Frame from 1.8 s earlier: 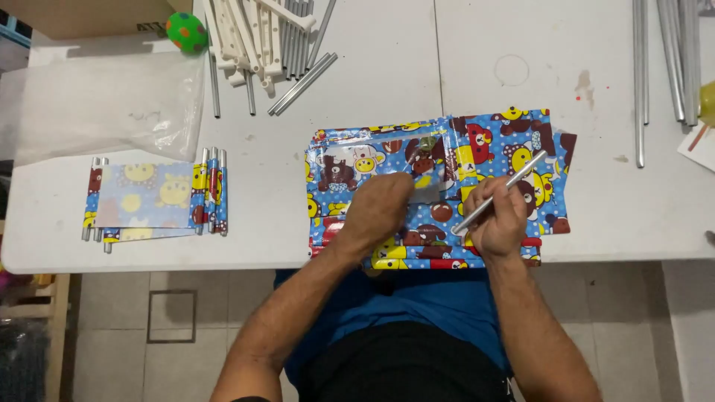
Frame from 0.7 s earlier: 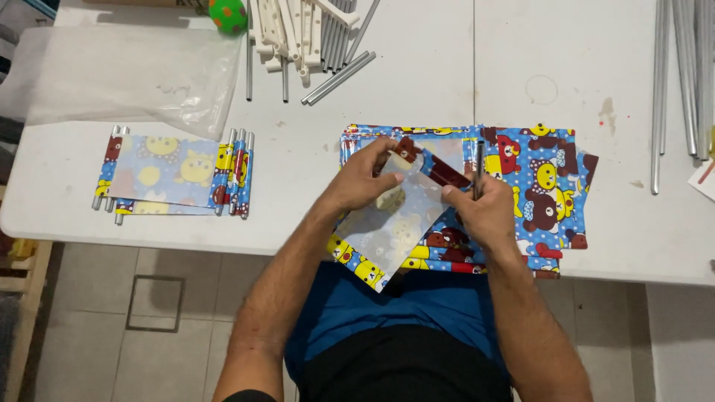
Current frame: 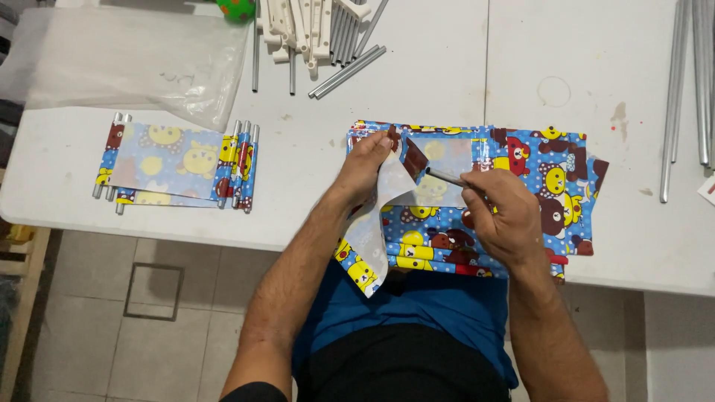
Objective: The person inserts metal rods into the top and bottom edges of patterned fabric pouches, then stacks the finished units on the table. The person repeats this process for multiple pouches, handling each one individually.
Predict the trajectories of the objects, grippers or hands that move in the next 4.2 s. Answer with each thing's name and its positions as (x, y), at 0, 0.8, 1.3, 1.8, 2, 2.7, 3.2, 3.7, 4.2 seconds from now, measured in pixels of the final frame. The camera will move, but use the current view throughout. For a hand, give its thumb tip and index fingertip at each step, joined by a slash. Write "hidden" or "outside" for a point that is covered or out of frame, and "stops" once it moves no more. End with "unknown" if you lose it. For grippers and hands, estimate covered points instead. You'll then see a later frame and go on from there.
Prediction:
patterned fabric pouch: (377, 212) (375, 211) (374, 207) (384, 202) (382, 201) (393, 213) (394, 239) (389, 238) (388, 236)
short metal rod: (467, 185) (471, 186) (474, 184) (484, 180) (485, 181) (479, 196) (475, 199) (475, 197) (470, 189)
left hand: (388, 139)/(405, 138) (385, 138)/(403, 139) (382, 136)/(398, 138) (373, 132)/(386, 138) (373, 130)/(385, 140) (390, 142)/(402, 146) (446, 184)/(452, 169) (432, 208)/(436, 176) (429, 196)/(435, 178)
right hand: (466, 188)/(461, 177) (471, 189)/(467, 179) (477, 187)/(472, 178) (490, 189)/(486, 177) (494, 188)/(488, 177) (446, 203)/(456, 204) (441, 200)/(449, 203) (476, 194)/(467, 191) (474, 190)/(469, 187)

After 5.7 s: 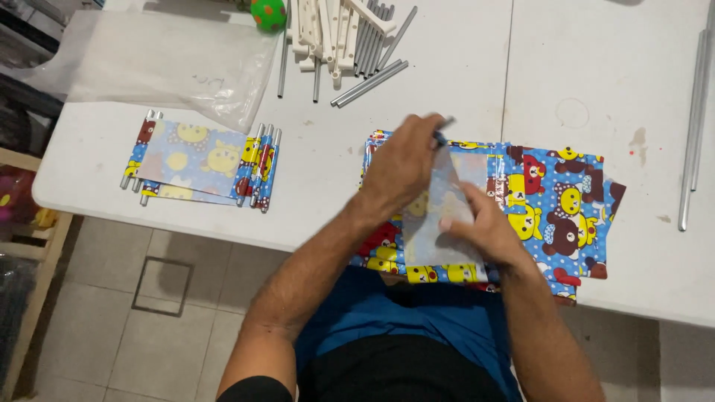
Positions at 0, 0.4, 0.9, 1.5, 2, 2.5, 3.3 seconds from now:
patterned fabric pouch: (441, 212) (420, 192) stops
short metal rod: (438, 132) (353, 178) (359, 189) stops
short metal rod: (365, 82) (365, 82) (373, 82) (564, 204) (555, 247) (521, 253) (520, 249)
left hand: (437, 136)/(444, 127) (360, 143)/(350, 122) (346, 106)/(343, 100) (475, 238)/(485, 213) (471, 231)/(469, 218) (480, 220)/(472, 215) (481, 226)/(478, 217)
right hand: (433, 226)/(438, 193) (490, 189)/(513, 161) (494, 186)/(515, 162) (544, 194)/(526, 205) (540, 249)/(522, 266) (508, 268)/(502, 265) (510, 260)/(504, 254)

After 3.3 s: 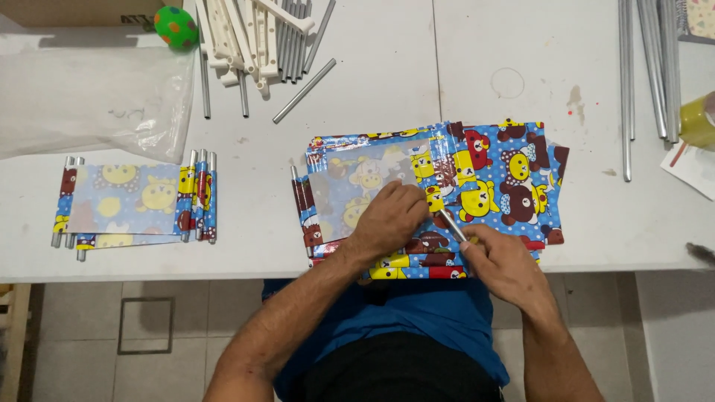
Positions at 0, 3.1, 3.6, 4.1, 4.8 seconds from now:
patterned fabric pouch: (366, 190) (366, 205) (366, 205) (387, 213) (368, 211)
short metal rod: (302, 210) (302, 210) (302, 210) (302, 210) (285, 215)
short metal rod: (463, 238) hidden hidden hidden (438, 207)
right hand: (464, 245)/(459, 239) (444, 227)/(445, 205) (462, 244)/(462, 225) (444, 238)/(443, 217) (428, 243)/(424, 223)

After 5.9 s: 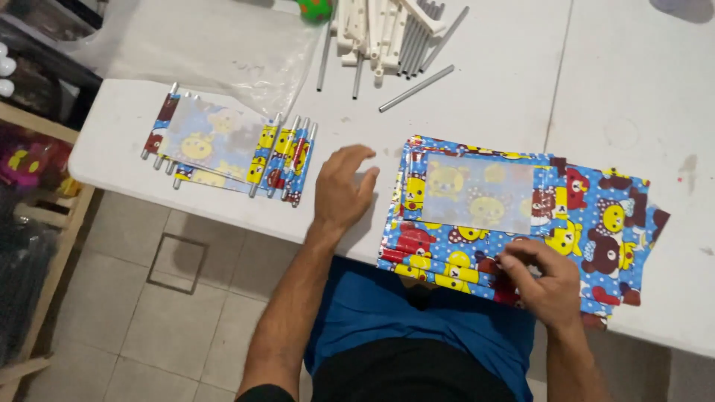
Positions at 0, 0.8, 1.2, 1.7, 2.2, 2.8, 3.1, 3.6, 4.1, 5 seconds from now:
patterned fabric pouch: (478, 193) (478, 193) (465, 188) (462, 185) (463, 223) (457, 239) (458, 240) (478, 249) (469, 248) (460, 225)
short metal rod: (417, 88) (572, 267) (601, 253) (599, 251) (593, 239) (562, 220) (554, 214) (562, 212) (533, 216) (487, 167)
left hand: (376, 166)/(373, 152) (515, 245)/(502, 239) (540, 207)/(565, 200) (535, 204)/(561, 207) (556, 176)/(549, 178) (528, 196)/(511, 177) (526, 195)/(510, 180) (535, 202)/(522, 195) (528, 219)/(513, 204) (507, 160)/(508, 145)
right hand: (497, 259)/(500, 245) (555, 258)/(542, 246) (615, 244)/(581, 260) (615, 245)/(581, 258) (601, 240)/(569, 236) (568, 222)/(558, 207) (563, 222)/(551, 208) (574, 219)/(567, 206) (559, 228)/(546, 224) (563, 181)/(549, 167)

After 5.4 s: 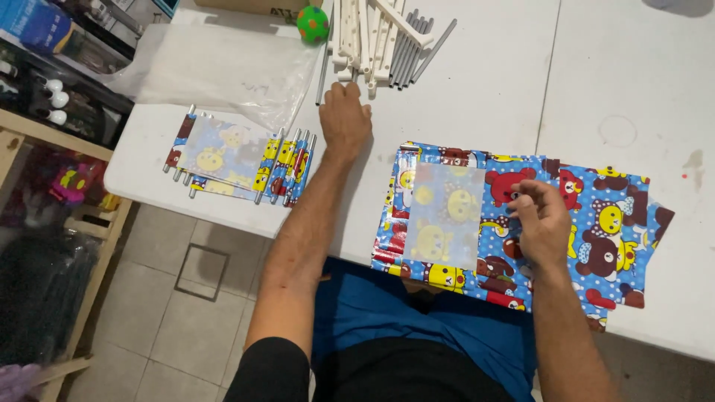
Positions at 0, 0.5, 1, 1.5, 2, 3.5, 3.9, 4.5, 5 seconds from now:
short metal rod: hidden hidden (431, 61) (487, 103) (561, 198) (535, 266) (529, 278) stops
short metal rod: (435, 50) (435, 50) (435, 50) (435, 50) (491, 78) hidden hidden hidden hidden
left hand: (369, 106)/(362, 99) (432, 93)/(426, 85) (411, 90)/(405, 92) (444, 147)/(447, 142) (478, 138)/(482, 124) (462, 286)/(469, 257) (461, 281)/(466, 254) (459, 276)/(467, 253) (459, 274)/(467, 252)
right hand: (524, 195)/(524, 183) (519, 199)/(521, 188) (518, 198)/(520, 190) (516, 199)/(517, 189) (561, 203)/(548, 205) (533, 270)/(527, 257) (531, 282)/(528, 274) (528, 282)/(522, 273) (528, 280)/(522, 273)

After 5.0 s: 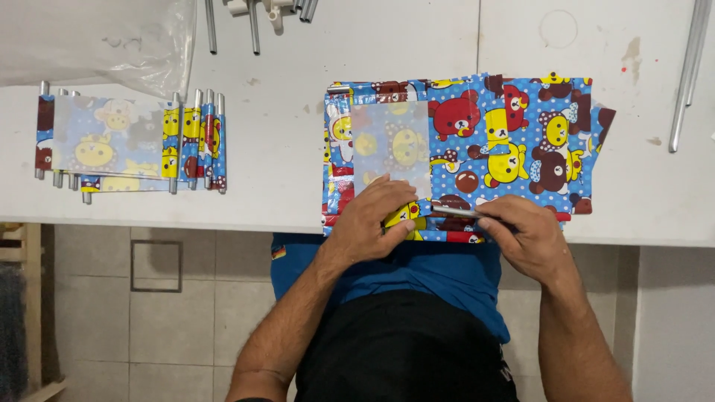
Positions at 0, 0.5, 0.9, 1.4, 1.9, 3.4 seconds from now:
patterned fabric pouch: (391, 154) (390, 154) (390, 155) (389, 156) (379, 160) (249, 184)
short metal rod: (378, 87) (378, 87) (378, 87) (378, 87) (378, 87) (282, 141)
short metal rod: (478, 214) (478, 215) (477, 215) (475, 215) (450, 225) hidden
left hand: (413, 227)/(418, 201) (411, 227)/(417, 201) (411, 226)/(416, 199) (413, 228)/(416, 202) (422, 224)/(411, 217) (200, 223)/(197, 231)
right hand: (483, 218)/(475, 211) (482, 218)/(474, 209) (482, 218)/(472, 210) (480, 219)/(472, 210) (467, 221)/(460, 212) (310, 165)/(295, 156)

